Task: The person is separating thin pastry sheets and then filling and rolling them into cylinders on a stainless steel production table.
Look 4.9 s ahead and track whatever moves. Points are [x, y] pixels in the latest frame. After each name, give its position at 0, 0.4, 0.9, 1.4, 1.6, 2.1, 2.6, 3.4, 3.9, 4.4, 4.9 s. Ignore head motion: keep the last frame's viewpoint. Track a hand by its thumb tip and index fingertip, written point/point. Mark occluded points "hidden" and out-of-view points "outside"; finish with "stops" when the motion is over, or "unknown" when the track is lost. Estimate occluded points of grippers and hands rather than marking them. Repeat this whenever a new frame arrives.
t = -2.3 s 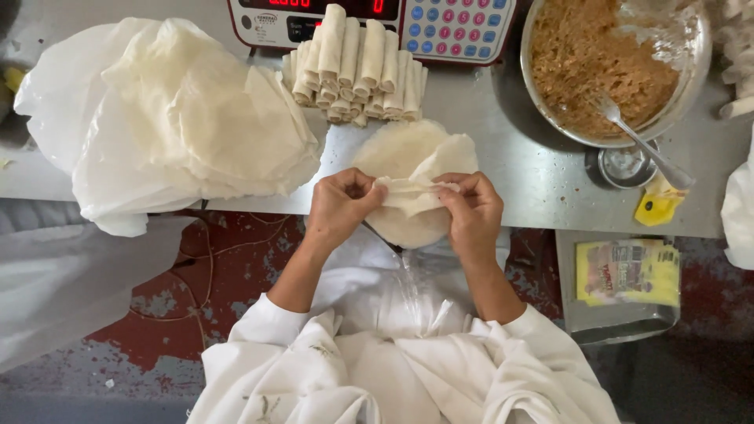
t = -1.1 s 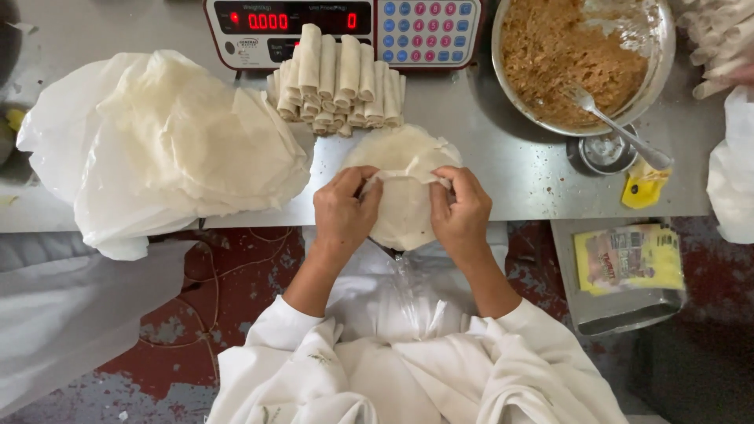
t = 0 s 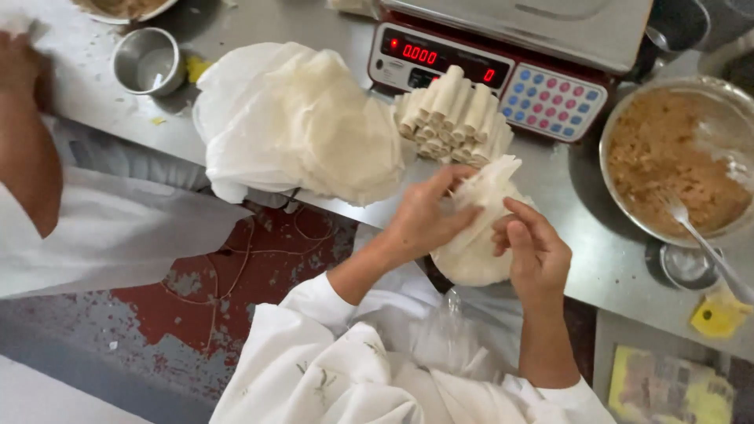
round stack of pastry sheets: [477, 245] [461, 233] [439, 235] hidden hidden hidden hidden hidden hidden hidden hidden
bunch of loose pastry sheets: [330, 127] [348, 135] [303, 86] [286, 83] [290, 120] stops
thin pastry sheet: [485, 200] [345, 100] hidden hidden hidden [289, 105] [302, 101] [488, 234] [550, 236] [557, 277] [529, 276]
left hand: [475, 213]/[469, 170] [370, 140]/[319, 102] [298, 110]/[268, 72] [260, 100]/[212, 46] [278, 120]/[262, 92] [315, 126]/[306, 117] [305, 124]/[299, 116] [493, 224]/[488, 208] [506, 242]/[505, 244] [541, 265]/[545, 255] [536, 253]/[528, 246]
right hand: [517, 224]/[511, 206] [474, 218]/[519, 191] [466, 219]/[466, 199] [402, 192]/[411, 160] [427, 216]/[426, 202] [428, 217]/[426, 205] [431, 219]/[428, 207] [495, 258]/[495, 211] [565, 271]/[558, 265] [533, 294]/[557, 278] [522, 291]/[537, 270]

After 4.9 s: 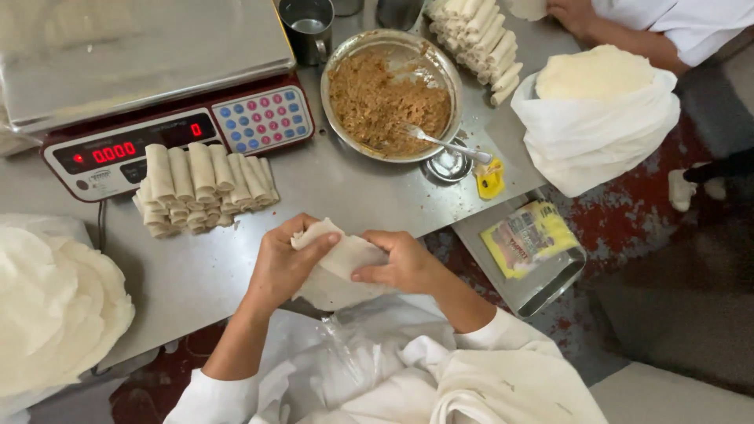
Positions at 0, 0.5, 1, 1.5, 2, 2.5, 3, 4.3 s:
metal fork: [448, 145] [448, 145] [448, 145] [448, 145] [451, 113] [426, 151] [395, 228] [439, 139]
thin pastry sheet: [338, 265] [344, 218] [334, 213] stops
left hand: [339, 239]/[330, 238] [321, 243]/[324, 243] [376, 278]/[389, 224] [375, 288]/[390, 233] [395, 278]/[398, 209] [389, 264]/[396, 212] [354, 233]/[350, 223] [355, 234]/[337, 204]
right hand: [354, 274]/[354, 248] [397, 232]/[380, 237] [430, 171]/[440, 152] [362, 207]/[362, 186] [465, 138]/[448, 124] [442, 158]/[424, 150] [413, 227]/[394, 230] [458, 155]/[441, 145]

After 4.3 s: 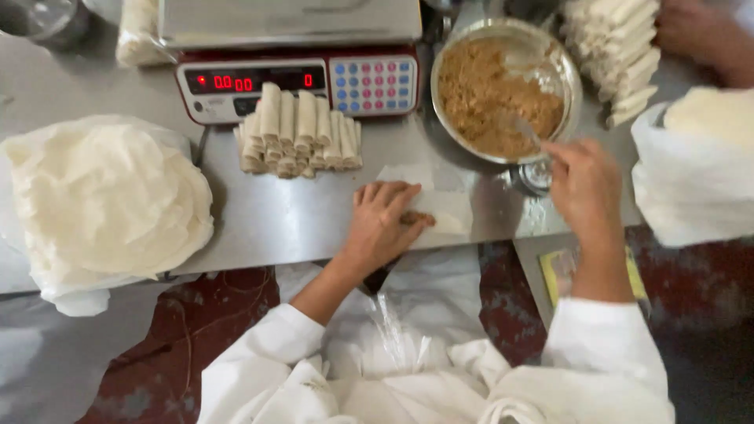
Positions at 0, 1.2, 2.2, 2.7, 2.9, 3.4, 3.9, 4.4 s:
thin pastry sheet: [424, 206] [415, 220] [416, 210] [418, 214] [418, 216] [421, 206] [425, 202] [423, 186]
left hand: [426, 220]/[418, 186] [380, 226]/[359, 194] [439, 262]/[431, 219] [416, 238]/[428, 215] [420, 245]/[422, 225] [420, 221]/[416, 211] [415, 207]/[420, 188] [411, 189]/[417, 177]
right hand: [557, 168]/[541, 153] [456, 237]/[483, 212] [411, 216]/[404, 189] [415, 238]/[423, 229] [425, 238]/[425, 238] [419, 216]/[423, 209] [427, 192]/[427, 189] [433, 189]/[431, 179]

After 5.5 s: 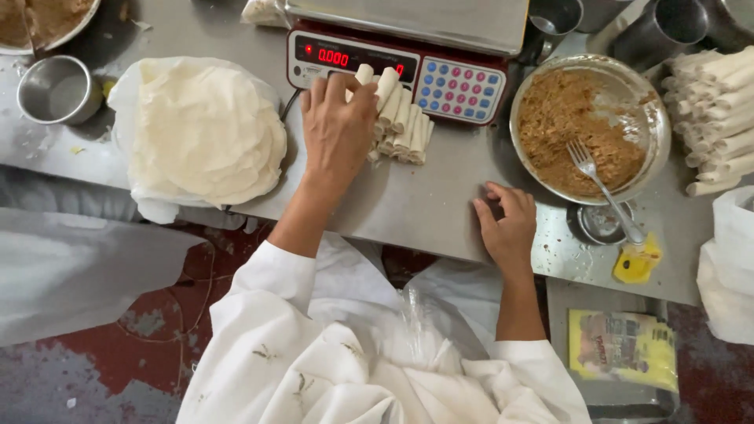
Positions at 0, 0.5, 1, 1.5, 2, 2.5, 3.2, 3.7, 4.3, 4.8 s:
metal fork: [606, 192] [606, 192] [606, 192] [606, 192] [606, 192] [606, 192] [638, 175] [585, 204] [513, 258] [604, 191]
thin pastry sheet: hidden [212, 125] [224, 116] [496, 213] [479, 224] [474, 219] stops
left hand: [374, 104]/[371, 107] [251, 133]/[239, 122] [244, 125]/[225, 106] [447, 205]/[450, 202] [437, 227]/[450, 220] [454, 307]/[490, 265] [447, 298]/[502, 268] [448, 297]/[503, 267] [461, 253]/[473, 225] [440, 237]/[448, 205]
right hand: [478, 203]/[487, 187] [474, 203]/[484, 193] [472, 202]/[490, 183] [509, 236]/[528, 226] [530, 251]/[530, 241] [480, 237]/[487, 212] [631, 198]/[625, 180] [592, 214]/[581, 200] [533, 272]/[517, 268] [600, 212]/[598, 199]

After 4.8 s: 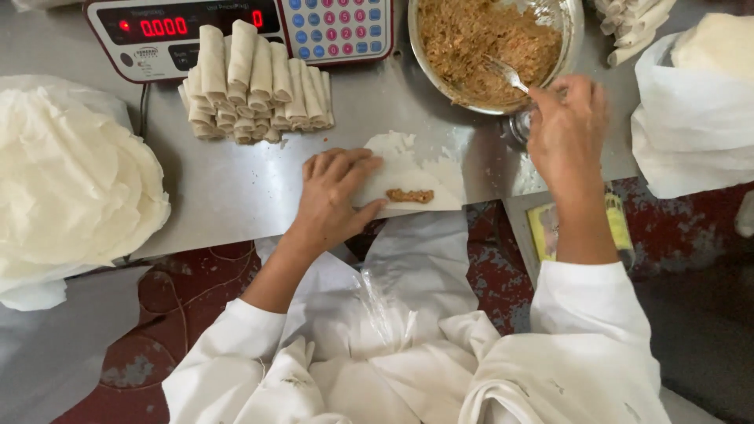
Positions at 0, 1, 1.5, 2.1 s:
left hand: [381, 199]/[377, 163] [413, 209]/[417, 184] [410, 208]/[414, 189] [410, 183]/[407, 178]
right hand: [534, 115]/[528, 102] [425, 202]/[427, 184] [420, 196]/[420, 196] [412, 182]/[416, 171]

